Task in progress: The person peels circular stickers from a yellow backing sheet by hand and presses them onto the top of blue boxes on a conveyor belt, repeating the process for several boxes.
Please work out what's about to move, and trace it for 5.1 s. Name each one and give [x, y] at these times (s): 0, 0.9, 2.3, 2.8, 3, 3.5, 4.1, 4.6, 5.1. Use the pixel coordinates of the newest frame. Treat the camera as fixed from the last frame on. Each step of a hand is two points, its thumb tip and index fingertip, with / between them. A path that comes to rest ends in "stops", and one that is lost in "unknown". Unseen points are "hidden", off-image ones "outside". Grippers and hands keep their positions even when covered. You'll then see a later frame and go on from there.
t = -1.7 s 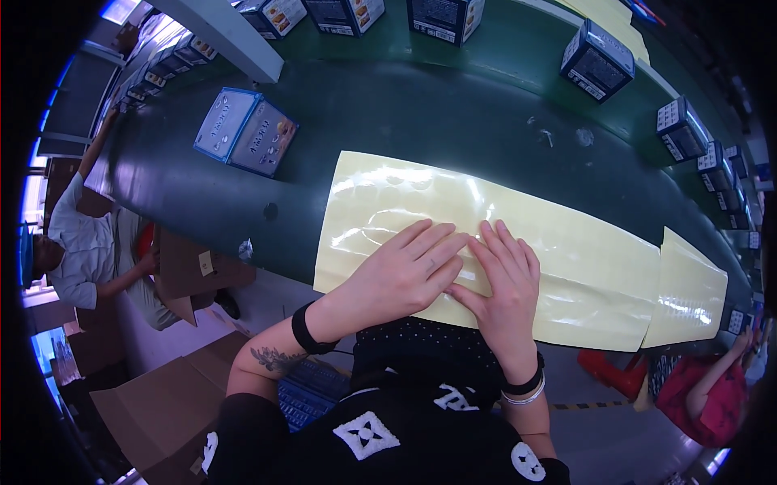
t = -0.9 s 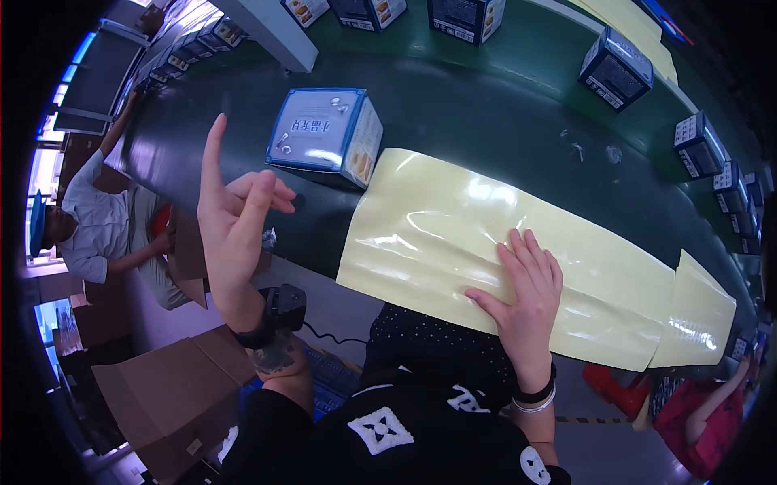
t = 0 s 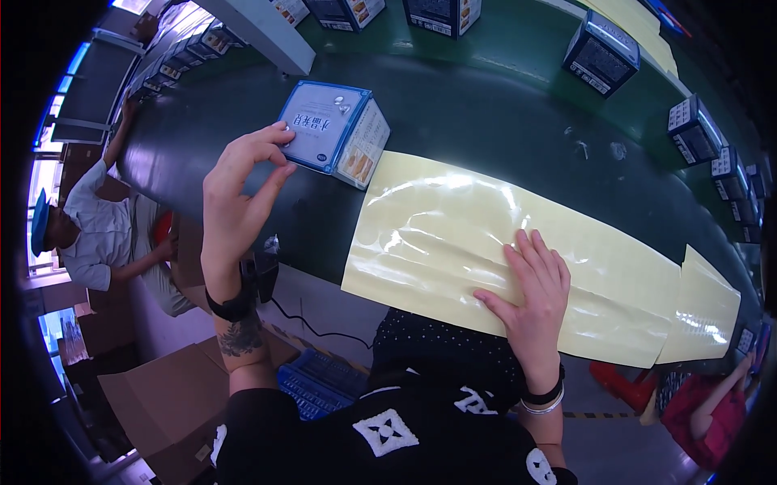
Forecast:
blue product box: [335, 133] [403, 79] [458, 16] stops
yellow sticker backing sheet: [515, 255] [515, 255] [515, 255] [515, 255] [515, 255] [515, 255] [601, 300] [618, 308] [633, 314]
left hand: [284, 169]/[279, 161] [400, 92]/[436, 28] [287, 475]/[238, 481] outside/[220, 480] outside/[196, 473] [475, 334]/[492, 281] [534, 283]/[545, 265] [548, 288]/[557, 279] [548, 297]/[557, 292]

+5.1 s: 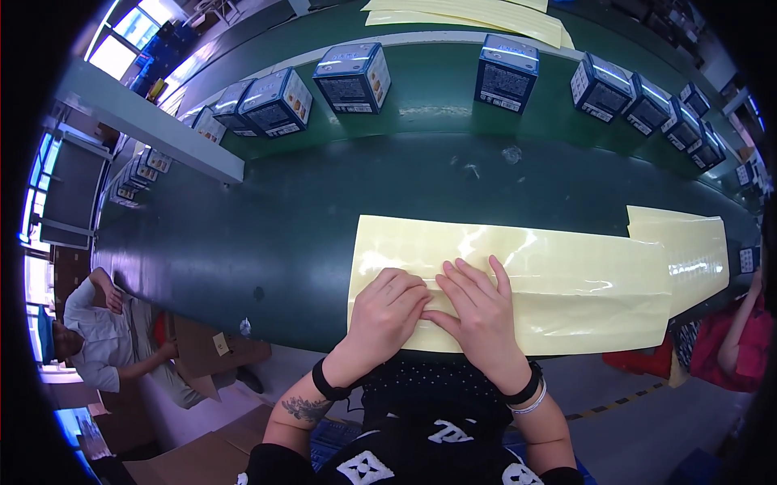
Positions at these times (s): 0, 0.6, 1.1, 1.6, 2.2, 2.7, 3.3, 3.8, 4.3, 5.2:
yellow sticker backing sheet: [515, 289] [544, 290] [544, 290] [544, 290] [554, 305] [564, 294] [577, 288] [577, 288] [577, 288] [595, 284]
left hand: [422, 303]/[424, 296] [332, 102]/[325, 92] [338, 79]/[332, 70] [370, 113]/[368, 73] [486, 309]/[494, 293] [499, 313]/[506, 300] [498, 106]/[497, 91] [499, 70]/[499, 59] [507, 89]/[518, 58] [515, 316]/[520, 306]

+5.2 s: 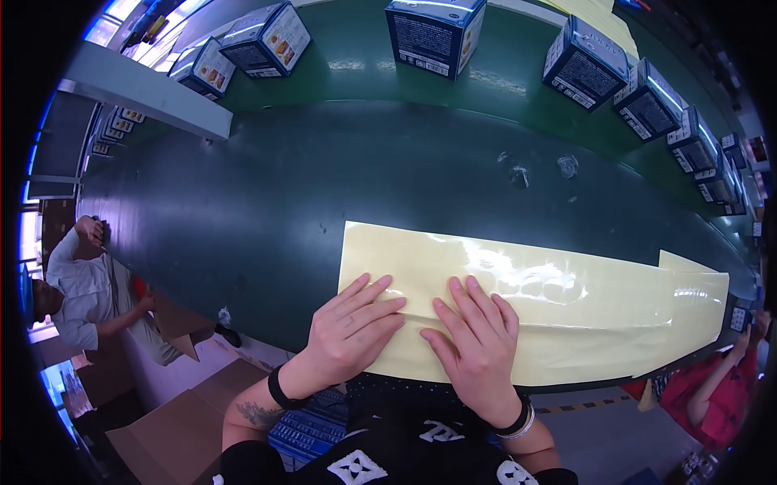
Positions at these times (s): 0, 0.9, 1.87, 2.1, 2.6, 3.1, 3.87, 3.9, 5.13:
yellow sticker backing sheet: [510, 309] [569, 312] [569, 312] [569, 312] [569, 312] [574, 312] [586, 317] [587, 317] [615, 319]
left hand: [395, 325]/[399, 317] [566, 103]/[575, 81] [585, 65]/[587, 56] [580, 66]/[584, 56] [540, 254]/[567, 233] [445, 322]/[455, 307] [460, 331]/[477, 325] [463, 331]/[479, 324] [626, 110]/[626, 95]
right hand: [429, 334]/[441, 303] [445, 322]/[456, 295] unknown

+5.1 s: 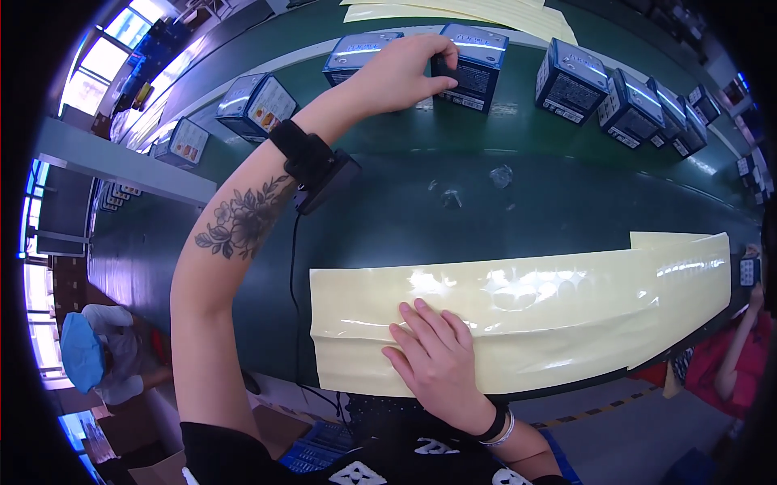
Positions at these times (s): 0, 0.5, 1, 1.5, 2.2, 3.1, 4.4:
yellow sticker backing sheet: [492, 325] [492, 325] [492, 325] [492, 325] [511, 326] [540, 326] [540, 326]
left hand: [448, 87]/[438, 73] [454, 65]/[448, 56] [454, 67]/[450, 58] [404, 159]/[409, 133] [356, 349]/[359, 342] [529, 168]/[532, 144] [450, 239]/[468, 225]

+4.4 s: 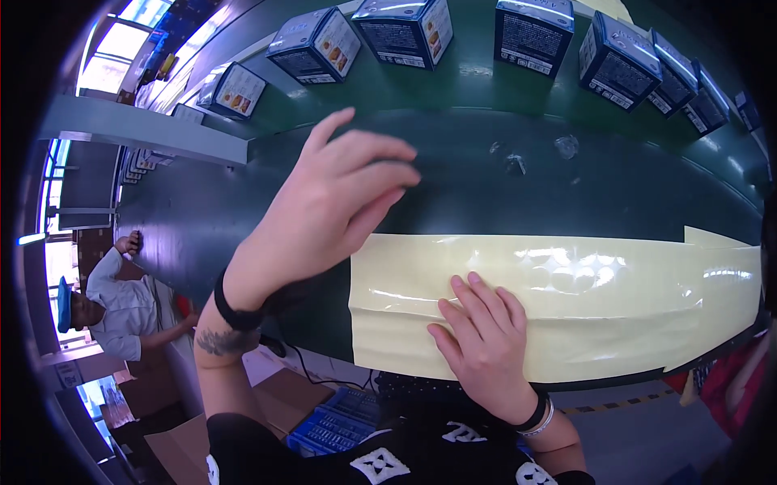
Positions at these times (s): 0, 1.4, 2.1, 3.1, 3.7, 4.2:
yellow sticker backing sheet: [532, 307] [566, 310] [607, 307] [607, 307] [597, 304] [590, 303]
left hand: [385, 195]/[404, 179] [386, 312]/[384, 307] [606, 84]/[605, 60] [608, 47]/[612, 38] [454, 298]/[465, 272] [449, 303]/[465, 291]
right hand: [436, 329]/[445, 304] [485, 327]/[498, 291] [488, 317]/[506, 283] [510, 317]/[526, 283] [525, 316]/[541, 280] [519, 315]/[535, 279]

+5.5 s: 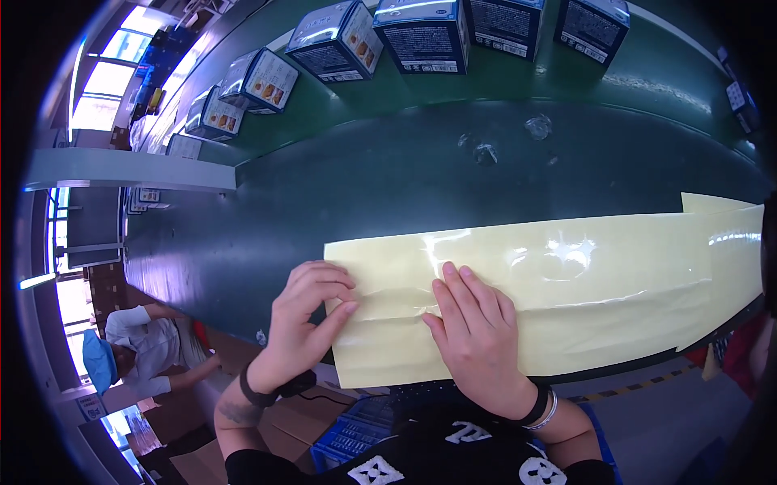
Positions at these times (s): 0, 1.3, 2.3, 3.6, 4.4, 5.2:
yellow sticker backing sheet: [522, 298] [525, 302] [527, 294] [525, 278] [525, 278] [547, 277]
left hand: [350, 307]/[344, 300] [451, 2]/outside [397, 299]/[401, 277] [483, 15]/[481, 2] [494, 11]/[494, 9] [448, 319]/[463, 258]

